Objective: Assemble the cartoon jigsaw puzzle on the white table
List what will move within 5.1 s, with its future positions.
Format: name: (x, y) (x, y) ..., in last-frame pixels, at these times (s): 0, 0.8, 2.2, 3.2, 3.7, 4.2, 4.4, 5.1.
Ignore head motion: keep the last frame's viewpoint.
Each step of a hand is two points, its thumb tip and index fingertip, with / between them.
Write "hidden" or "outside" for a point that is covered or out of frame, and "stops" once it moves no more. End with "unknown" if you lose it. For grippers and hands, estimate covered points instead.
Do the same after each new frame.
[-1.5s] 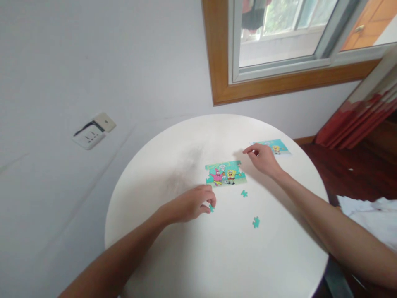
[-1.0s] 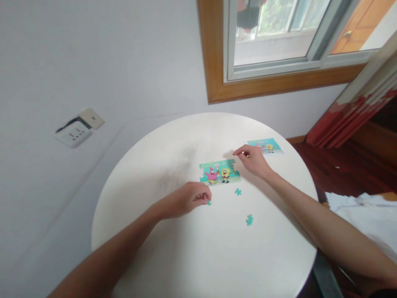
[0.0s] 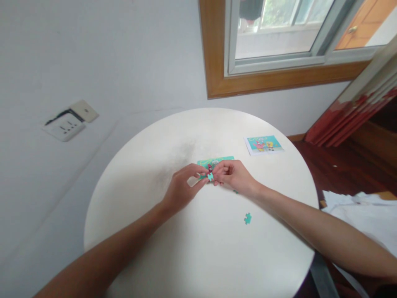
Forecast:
teal puzzle piece: (210, 176) (210, 175) (235, 158) (234, 162) (234, 162) (234, 162) (235, 163) hidden
left hand: (207, 178)/(208, 173) (206, 179)/(208, 175) (201, 172)/(204, 172) (198, 171)/(204, 173) stops
right hand: (212, 179)/(213, 176) (211, 181)/(214, 176) (240, 158)/(237, 161) (239, 167)/(236, 171) (240, 167)/(234, 171) (243, 164)/(234, 169) (247, 164)/(235, 169) (241, 188)/(237, 190)

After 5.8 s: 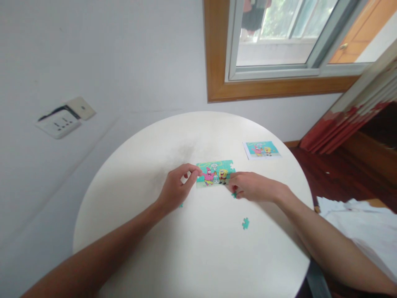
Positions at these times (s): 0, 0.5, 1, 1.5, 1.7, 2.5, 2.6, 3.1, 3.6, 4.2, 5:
teal puzzle piece: (246, 223) (246, 223) (245, 224) (240, 167) (234, 150) (230, 163) (231, 163) (231, 163) (231, 163) hidden hidden
left hand: (196, 172)/(201, 176) (195, 170)/(199, 174) (193, 168)/(197, 173) (194, 169)/(198, 173) (193, 169)/(197, 173) (195, 170)/(199, 174) (196, 171)/(199, 175) (194, 169)/(198, 174) (190, 165)/(194, 170) (177, 198)/(182, 196) (177, 208)/(179, 209)
right hand: (241, 196)/(237, 196) (246, 212)/(245, 216) (249, 223)/(246, 224) (242, 166)/(241, 169) (234, 149)/(232, 151) (233, 163)/(233, 165) (232, 164)/(233, 165) (237, 161)/(232, 163) (240, 163)/(232, 168) (239, 161)/(231, 165) (237, 161)/(230, 163)

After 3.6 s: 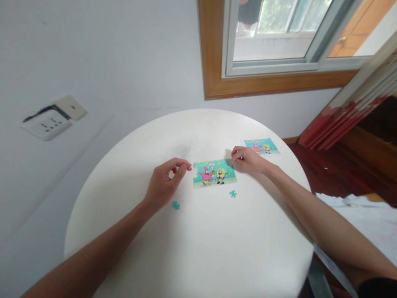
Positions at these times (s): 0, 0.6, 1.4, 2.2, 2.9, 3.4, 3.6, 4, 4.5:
teal puzzle piece: (176, 205) (176, 205) (177, 208) (194, 173) (196, 175) (196, 176) (196, 176) hidden hidden
left hand: (186, 166)/(190, 170) (174, 199)/(179, 197) (173, 210)/(176, 211) (193, 172)/(193, 172) (195, 171)/(196, 171) (194, 177)/(197, 174) (195, 176)/(197, 174) (187, 175)/(195, 178) (186, 172)/(193, 174)
right hand: (238, 161)/(230, 167) (237, 160)/(229, 164) (236, 160)/(229, 162) (235, 159)/(228, 162) (235, 161)/(228, 163) (235, 160)/(228, 162) (235, 160)/(228, 163) (231, 178)/(225, 181) (239, 196)/(234, 197)

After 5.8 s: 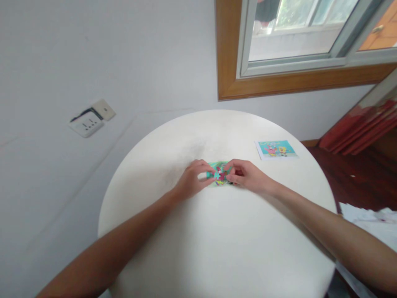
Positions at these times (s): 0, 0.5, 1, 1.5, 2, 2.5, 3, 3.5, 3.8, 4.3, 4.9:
teal puzzle piece: (217, 175) (208, 168) (210, 168) (210, 168) (210, 168) hidden hidden hidden hidden hidden hidden
left hand: (215, 178)/(215, 174) (207, 171)/(207, 167) (202, 170)/(211, 170) (200, 170)/(211, 169) (198, 170)/(211, 169) (195, 170)/(210, 165) (196, 171)/(212, 170) (198, 170)/(211, 167) (197, 171)/(209, 172) (198, 172)/(211, 169) (199, 173)/(213, 171)
right hand: (225, 178)/(225, 174) (229, 175)/(229, 177) (230, 172)/(231, 177) (230, 172)/(231, 178) (230, 172)/(232, 177) (230, 172)/(231, 177) (230, 172)/(232, 177) (231, 170)/(232, 174) (234, 166)/(234, 171) (234, 165)/(234, 169) (236, 164)/(235, 168)

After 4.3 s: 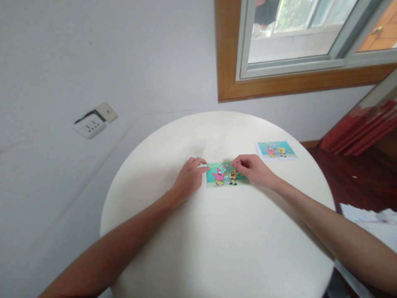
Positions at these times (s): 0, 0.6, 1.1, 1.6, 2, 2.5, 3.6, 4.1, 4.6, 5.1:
right hand: (234, 165)/(233, 170) (235, 164)/(234, 168) (248, 145)/(243, 146) (248, 148)/(243, 147) (247, 148)/(242, 148) (246, 149)/(242, 148) (246, 149)/(241, 150) stops

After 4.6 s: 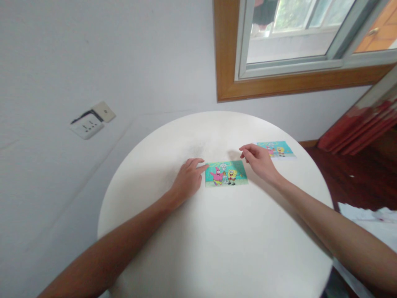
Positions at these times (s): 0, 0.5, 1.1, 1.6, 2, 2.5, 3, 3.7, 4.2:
cartoon jigsaw puzzle: (226, 173) (226, 173) (226, 173) (226, 173) (229, 175) (254, 178) (273, 169) (278, 163) (278, 163)
cartoon reference picture card: (275, 150) (275, 150) (275, 150) (275, 150) (273, 150) (268, 148) (264, 141) (270, 141) (270, 141)
left hand: (197, 174)/(210, 167) (198, 174)/(212, 172) (198, 174)/(212, 170) (212, 187)/(212, 162) (215, 187)/(218, 167) (239, 190)/(244, 173) (266, 182)/(265, 166) (230, 159)/(226, 146) (212, 175)/(212, 161)
right hand: (243, 150)/(239, 151) (243, 151)/(239, 151) (242, 151)/(238, 152) (252, 147)/(246, 145) (271, 160)/(262, 153) (273, 156)/(270, 147) (268, 145)/(266, 137) (248, 148)/(245, 139) (216, 173)/(214, 161)

